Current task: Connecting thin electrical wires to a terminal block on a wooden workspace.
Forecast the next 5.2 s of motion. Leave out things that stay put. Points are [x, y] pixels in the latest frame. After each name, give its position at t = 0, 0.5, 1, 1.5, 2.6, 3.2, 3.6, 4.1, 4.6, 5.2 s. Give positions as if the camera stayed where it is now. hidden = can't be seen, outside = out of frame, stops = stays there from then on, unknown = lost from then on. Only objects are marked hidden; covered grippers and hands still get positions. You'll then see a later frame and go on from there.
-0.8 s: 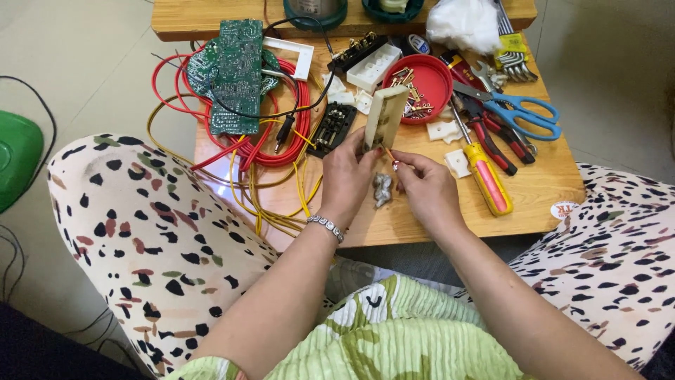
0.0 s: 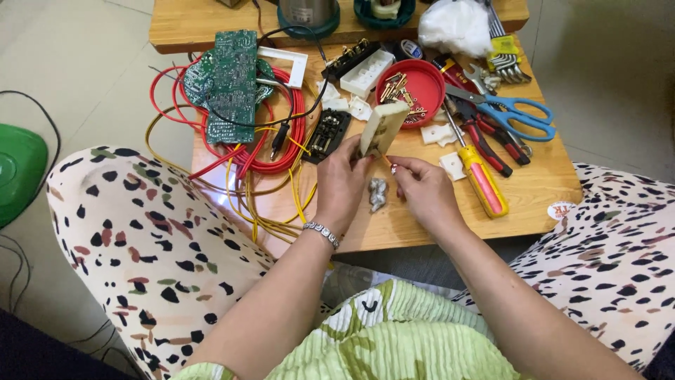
cream plastic switch plate: [383, 129] [381, 128] [383, 128] [379, 126] [380, 122] [379, 122] [374, 117] stops

